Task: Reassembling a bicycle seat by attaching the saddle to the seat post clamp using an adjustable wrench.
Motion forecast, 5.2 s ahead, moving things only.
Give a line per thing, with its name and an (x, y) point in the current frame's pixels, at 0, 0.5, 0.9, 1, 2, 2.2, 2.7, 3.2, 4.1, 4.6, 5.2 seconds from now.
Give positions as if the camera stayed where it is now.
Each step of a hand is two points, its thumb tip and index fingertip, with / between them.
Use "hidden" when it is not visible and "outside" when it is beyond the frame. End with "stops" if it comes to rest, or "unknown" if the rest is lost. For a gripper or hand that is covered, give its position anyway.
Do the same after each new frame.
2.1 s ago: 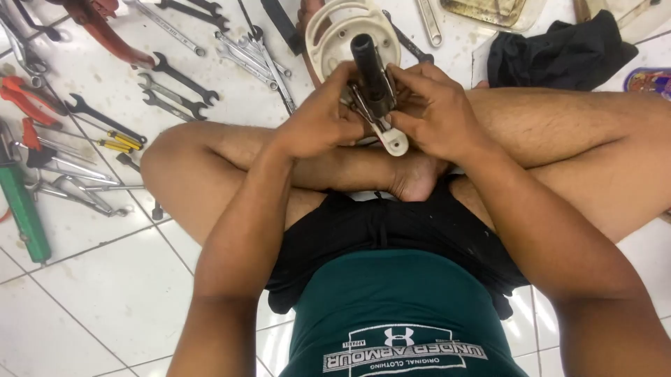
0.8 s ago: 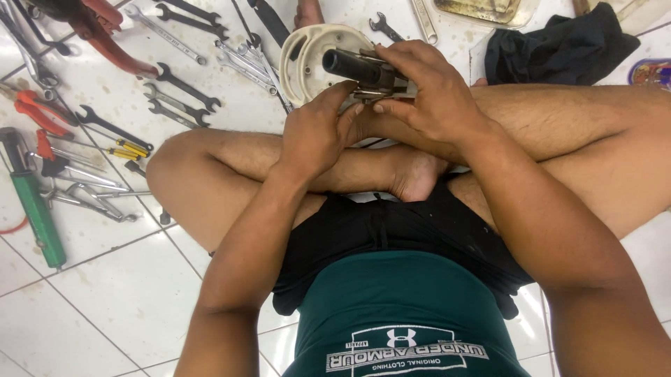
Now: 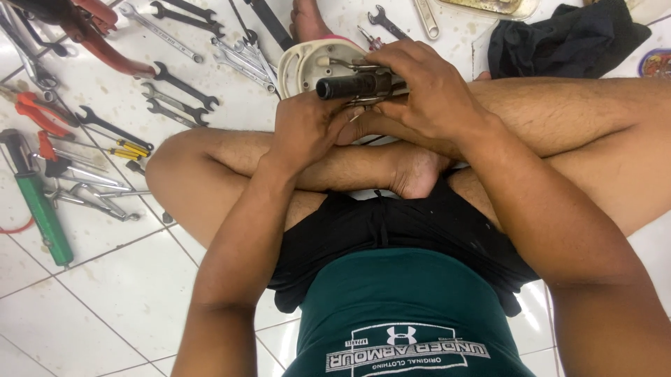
left hand: (354, 109)/(354, 95) (370, 107)/(359, 89) (374, 121)/(365, 71) (375, 118)/(364, 69) (376, 121)/(356, 67) (376, 118)/(358, 63) (381, 120)/(360, 60) (346, 96)/(343, 77) (361, 94)/(369, 86) (366, 88)/(369, 85) (350, 61)/(360, 67)
right hand: (382, 106)/(370, 56) (387, 102)/(373, 53) (388, 110)/(373, 67) (387, 109)/(370, 68) (381, 117)/(377, 75) (386, 113)/(377, 73) (382, 73)/(384, 68) (385, 84)/(388, 80) (390, 95)/(383, 90) (381, 92)/(377, 85) (392, 85)/(386, 70)

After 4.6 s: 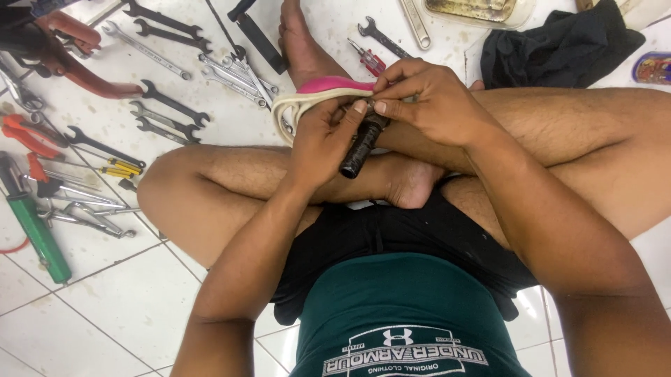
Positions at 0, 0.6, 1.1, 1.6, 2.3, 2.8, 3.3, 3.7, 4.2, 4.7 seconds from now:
pink and white bicycle saddle with seat post: (342, 103) (342, 90) (343, 93) (340, 95) (340, 98) (341, 95) (340, 95) (337, 89) stops
left hand: (361, 108)/(364, 103) (345, 80)/(355, 85) (344, 89)/(349, 87) (339, 89)/(347, 100) (333, 100)/(346, 101) (343, 95)/(350, 95) (343, 87)/(350, 87) (342, 84)/(349, 83) (338, 87)/(349, 85) (323, 94)/(340, 83)
right hand: (377, 109)/(372, 102) (388, 102)/(382, 86) (379, 106)/(380, 91) (379, 113)/(374, 96) (368, 109)/(381, 103) (374, 97)/(375, 91) (379, 110)/(373, 93) (370, 127)/(373, 84) (362, 132)/(376, 85) (366, 105)/(367, 86)

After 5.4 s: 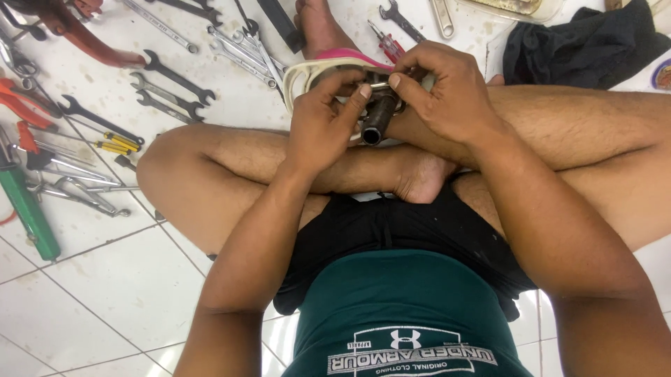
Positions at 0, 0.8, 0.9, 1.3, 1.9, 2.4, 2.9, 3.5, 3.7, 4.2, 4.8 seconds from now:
pink and white bicycle saddle with seat post: (354, 82) (349, 82) (349, 80) (350, 78) (350, 83) (351, 87) (347, 79) (335, 66) (338, 76) (349, 78) (346, 81)
left hand: (367, 94)/(363, 77) (371, 104)/(355, 77) (371, 104)/(355, 79) (370, 99)/(349, 84) (376, 102)/(369, 96) (380, 111)/(373, 101) (357, 85)/(367, 87) (339, 47)/(344, 62) (352, 45)/(358, 63) (352, 65)/(360, 71) (354, 83)/(358, 88)
right hand: (396, 80)/(399, 78) (394, 83)/(387, 75) (396, 79)/(389, 72) (386, 80)/(380, 73) (384, 85)/(378, 75) (387, 101)/(379, 89) (390, 84)/(376, 81) (388, 103)/(362, 61) (365, 131)/(367, 57) (350, 129)/(363, 66) (371, 136)/(382, 92)

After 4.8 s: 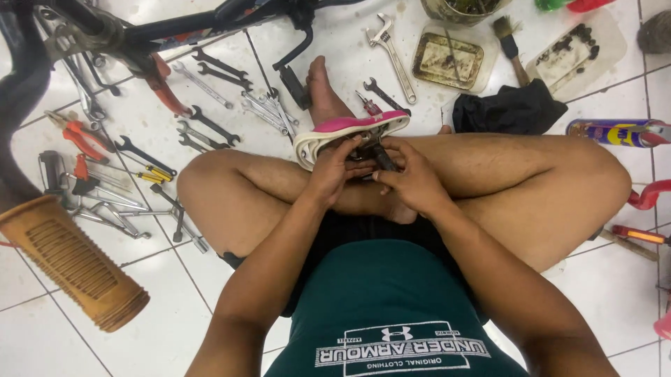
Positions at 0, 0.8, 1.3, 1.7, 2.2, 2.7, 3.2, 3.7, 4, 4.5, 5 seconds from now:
left hand: (359, 136)/(360, 142) (348, 123)/(346, 133) (341, 129)/(344, 140) (344, 138)/(349, 146) (349, 142)/(350, 141) (348, 139)/(348, 142) (342, 158)/(338, 136) (358, 164)/(342, 122) (362, 164)/(347, 129) (362, 162)/(352, 132) (358, 172)/(358, 132)
right hand: (371, 176)/(379, 144) (362, 170)/(371, 139) (369, 160)/(368, 143) (377, 157)/(370, 150) (369, 151)/(366, 138) (368, 151)/(364, 138) (381, 141)/(359, 128) (375, 140)/(355, 129) (375, 142)/(356, 132) (370, 142)/(355, 135) (376, 144)/(365, 138)

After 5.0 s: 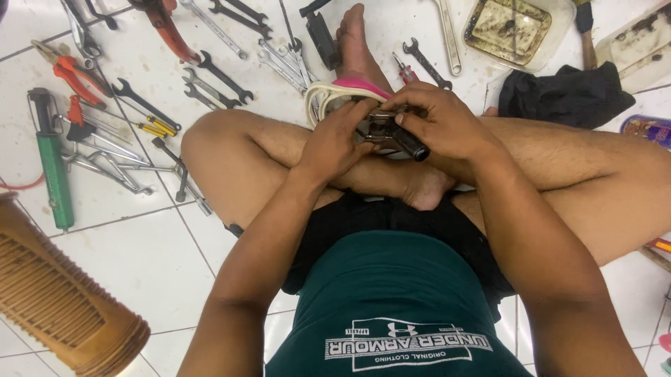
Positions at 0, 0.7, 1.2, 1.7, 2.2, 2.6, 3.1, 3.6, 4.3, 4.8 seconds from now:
pink and white bicycle saddle with seat post: (364, 107) (364, 108) (374, 112) (373, 109) (370, 106) (364, 107) (364, 106) (362, 101) (364, 101) (377, 100)
small metal nut: hidden hidden hidden hidden (407, 94) (384, 106) (382, 103) (382, 102) (384, 102) hidden
right hand: (399, 119)/(388, 111) (398, 123)/(392, 114) (484, 47)/(486, 38) (512, 35)/(514, 24) (414, 101)/(407, 88) (392, 107)/(388, 105) (391, 105)/(389, 105) (388, 105)/(388, 101) (394, 97)/(390, 92) (459, 78)/(438, 80)

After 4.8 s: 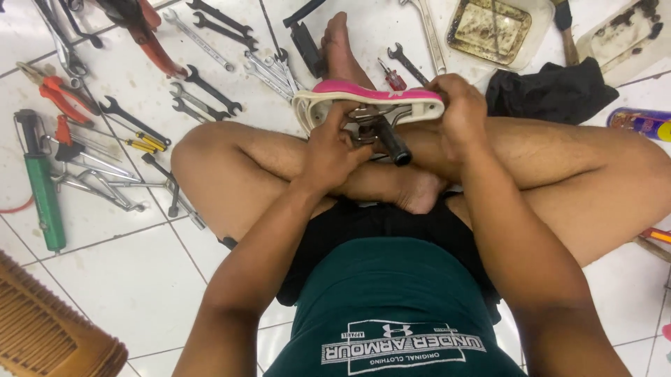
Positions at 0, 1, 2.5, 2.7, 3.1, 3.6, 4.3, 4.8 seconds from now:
pink and white bicycle saddle with seat post: (366, 107) (379, 88) (363, 85) (361, 83) (357, 109) (361, 114) (342, 95) (339, 91)
left hand: (368, 151)/(358, 107) (381, 130)/(364, 100) (363, 120)/(348, 107) (365, 120)/(348, 109) (378, 146)/(365, 133) (380, 153)/(372, 147) (371, 118)/(343, 117) (366, 109)/(340, 116)
right hand: (444, 82)/(425, 85) (386, 132)/(384, 111) (369, 130)/(374, 96) (368, 126)/(374, 92) (392, 139)/(385, 103) (399, 144)/(391, 111) (389, 115)/(374, 95) (386, 110)/(371, 103)

